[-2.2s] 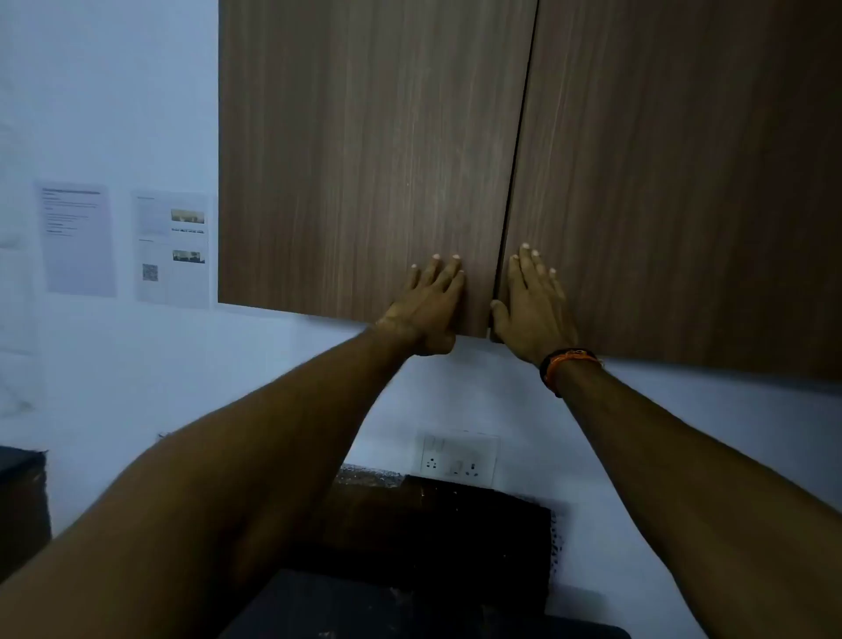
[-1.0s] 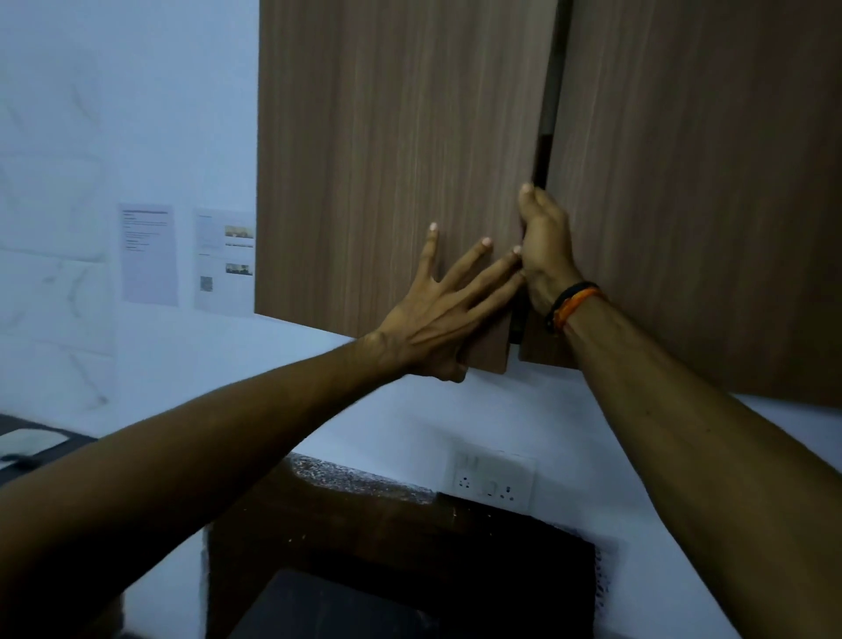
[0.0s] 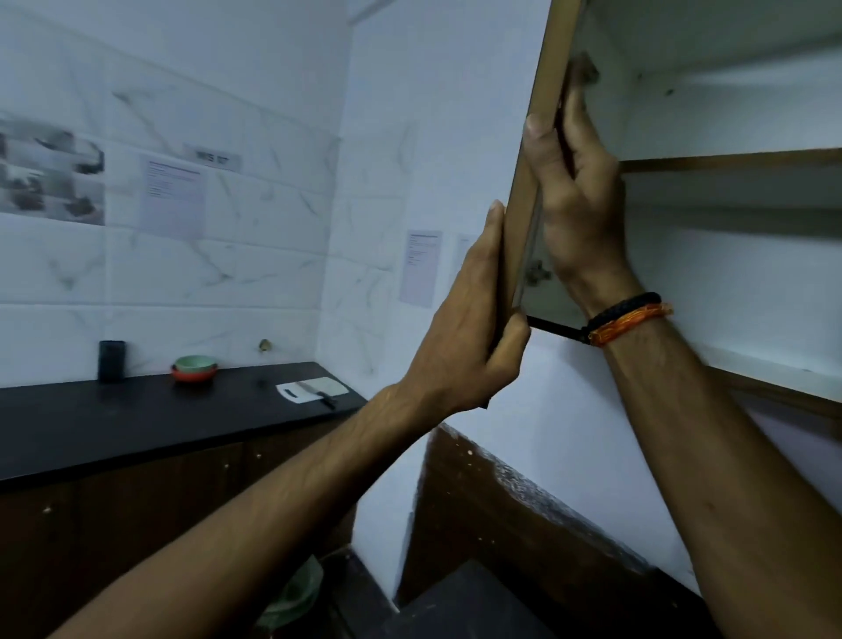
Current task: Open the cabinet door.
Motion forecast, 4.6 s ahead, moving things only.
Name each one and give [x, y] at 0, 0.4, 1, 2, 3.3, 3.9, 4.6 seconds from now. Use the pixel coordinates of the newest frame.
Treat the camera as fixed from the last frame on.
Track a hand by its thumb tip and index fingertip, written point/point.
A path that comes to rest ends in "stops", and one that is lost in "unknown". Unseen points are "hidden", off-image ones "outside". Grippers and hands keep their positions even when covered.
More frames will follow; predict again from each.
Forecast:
wooden cabinet door with white inner face: [537, 145] [476, 144] [436, 150] [411, 192] stops
left hand: [510, 304]/[484, 207] [378, 277]/[357, 193] [328, 270]/[310, 210] [541, 338]/[557, 273] outside outside unknown
right hand: [532, 122]/[574, 72] [392, 148]/[425, 94] [357, 217]/[369, 161] [631, 300]/[620, 252] outside outside unknown

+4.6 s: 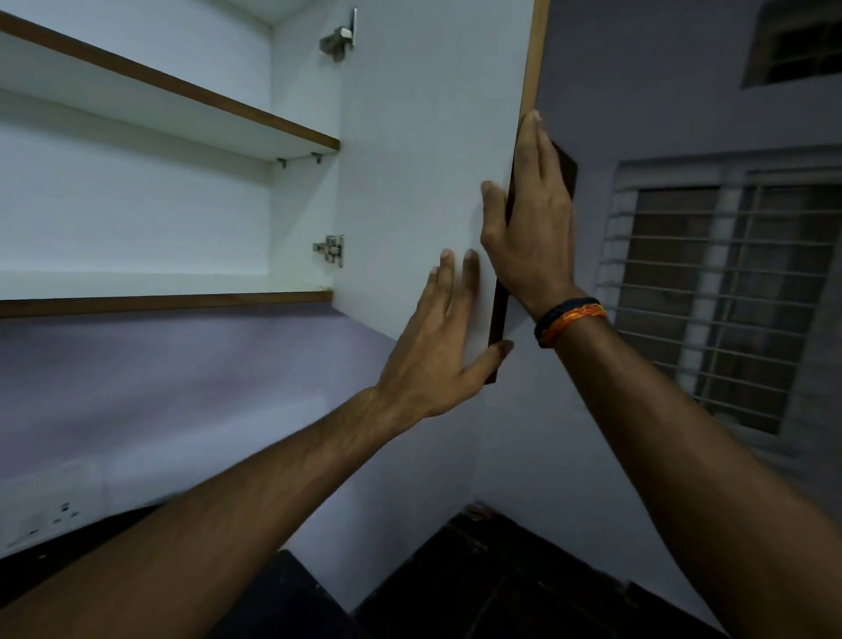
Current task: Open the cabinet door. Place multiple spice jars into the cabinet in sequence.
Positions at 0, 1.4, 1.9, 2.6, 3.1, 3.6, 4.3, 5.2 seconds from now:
wooden cabinet door with white inner face: [434, 158] [462, 159] [450, 217] hidden hidden hidden hidden hidden
left hand: [509, 338]/[465, 255] [456, 378]/[470, 303] [291, 418]/[296, 341] outside outside outside outside outside
right hand: [495, 183]/[540, 119] [515, 265]/[530, 207] [343, 342]/[336, 295] outside outside outside outside outside

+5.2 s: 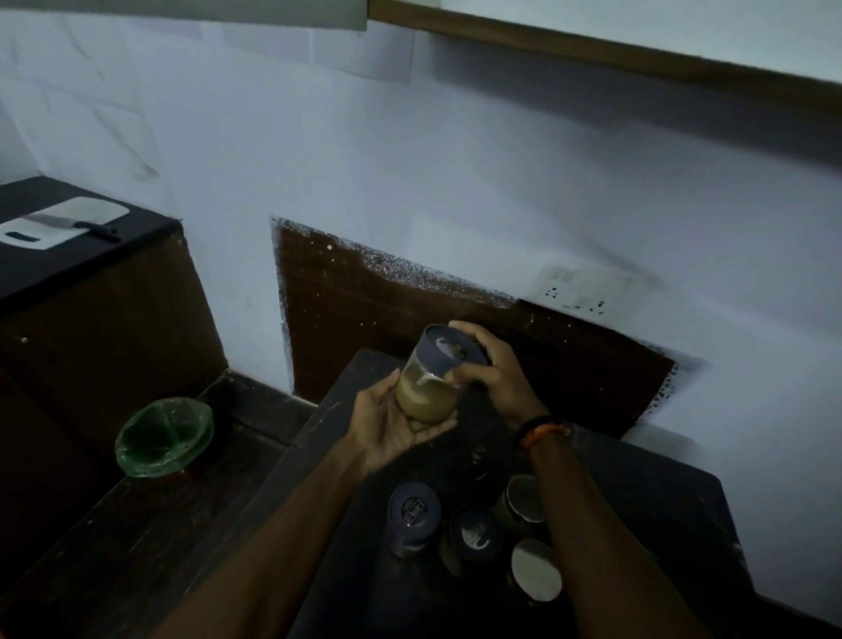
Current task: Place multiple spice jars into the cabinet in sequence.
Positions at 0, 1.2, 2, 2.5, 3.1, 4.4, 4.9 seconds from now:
grey-lidded garam masala jar: [437, 374] [540, 280] [616, 94] [608, 27] outside outside outside
left hand: [404, 373]/[435, 382] [538, 321]/[522, 259] [603, 85]/[607, 10] outside outside outside outside
right hand: [447, 374]/[450, 328] [568, 232]/[549, 235] outside/[620, 21] outside outside/[618, 2] outside/[623, 44] [612, 0]/[620, 48]

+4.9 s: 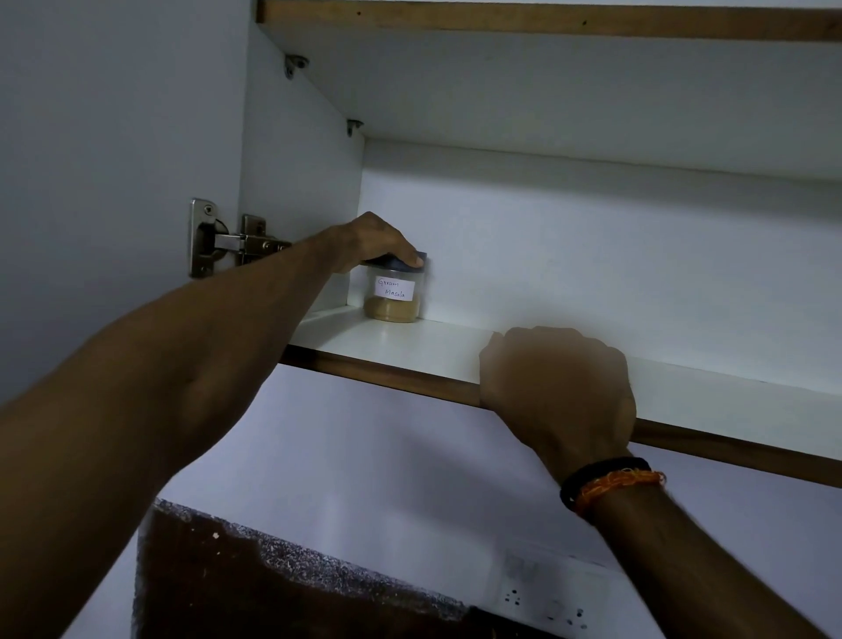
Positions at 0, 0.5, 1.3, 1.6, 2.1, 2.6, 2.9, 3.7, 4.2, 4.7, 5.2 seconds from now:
left hand: [416, 263]/[409, 259] [405, 246]/[387, 216] [385, 469]/[383, 412] outside outside outside outside outside outside outside outside
right hand: [503, 342]/[524, 386] [502, 336]/[525, 379] [488, 470]/[507, 393] outside outside outside outside outside outside outside outside

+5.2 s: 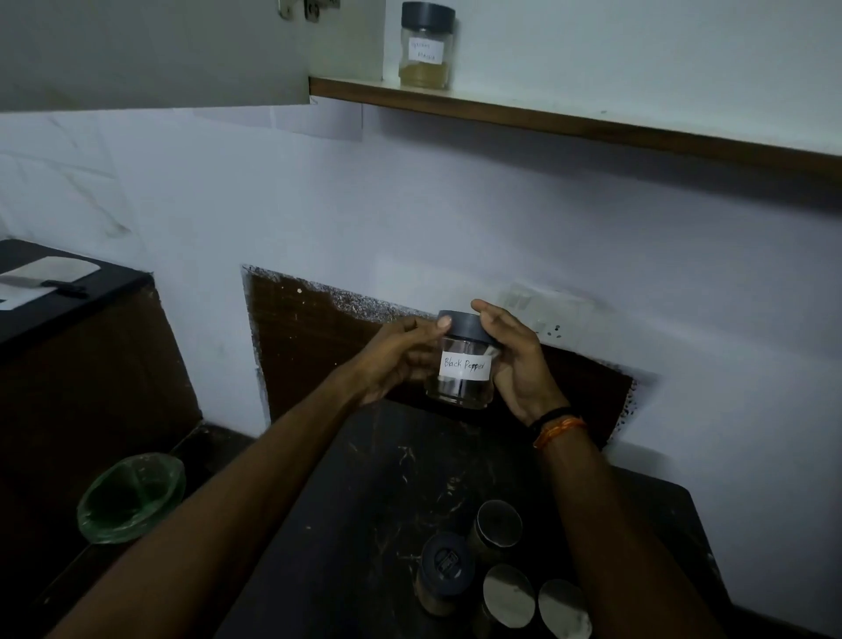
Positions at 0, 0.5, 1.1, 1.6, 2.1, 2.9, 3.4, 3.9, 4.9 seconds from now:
grey-lidded black pepper jar: [464, 360] [467, 298] [487, 100] [489, 19] [482, 48] [480, 54] stops
left hand: [455, 323]/[448, 338] [475, 270]/[466, 263] [502, 63]/[489, 74] outside [494, 26]/[485, 24] [486, 33]/[489, 26] [484, 34]/[489, 21] [477, 26]/outside [453, 296]/[456, 256]
right hand: [484, 319]/[473, 309] [491, 247]/[475, 244] [570, 62]/[556, 86] [560, 90]/[566, 129] [563, 86]/[566, 130] [559, 88]/[565, 129] [559, 89]/[566, 130] [569, 85]/[568, 126] [531, 209]/[552, 144]

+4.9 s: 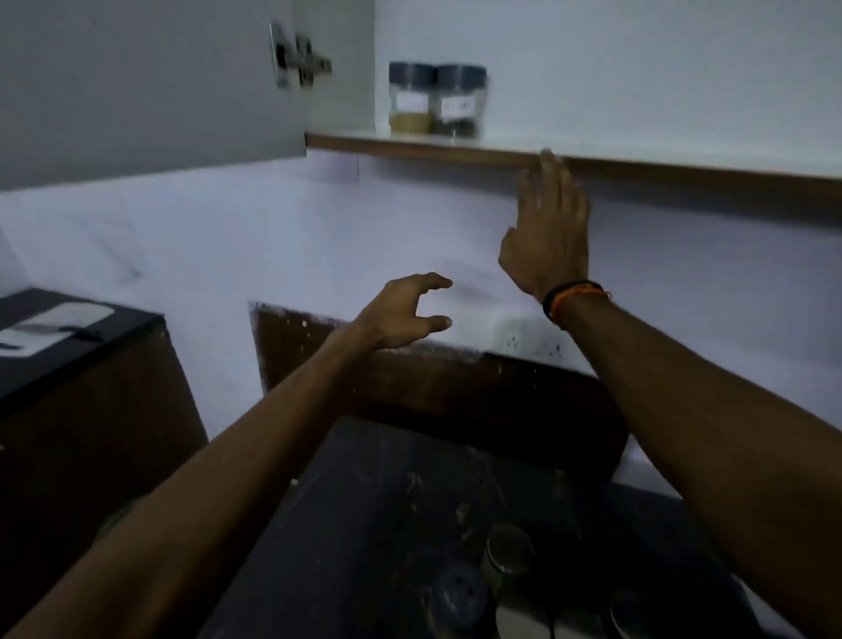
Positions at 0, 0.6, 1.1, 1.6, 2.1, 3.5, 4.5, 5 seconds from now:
grey-lidded coriander powder jar: [457, 599] [457, 599] [447, 601] [442, 598] [441, 492] [496, 417] [522, 214] [524, 64]
left hand: [447, 323]/[448, 284] [434, 522]/[429, 502] [411, 577]/[419, 567] [406, 572]/[412, 564] [413, 483]/[441, 499] [477, 394]/[478, 384] [527, 186]/[516, 187] [539, 30]/[514, 46]
right hand: [516, 236]/[531, 176] [480, 488]/[474, 483] [426, 612]/[459, 567] [424, 612]/[454, 562] [451, 505]/[452, 440] [513, 383]/[500, 366] [591, 146]/[564, 174] [589, 112]/[598, 131]

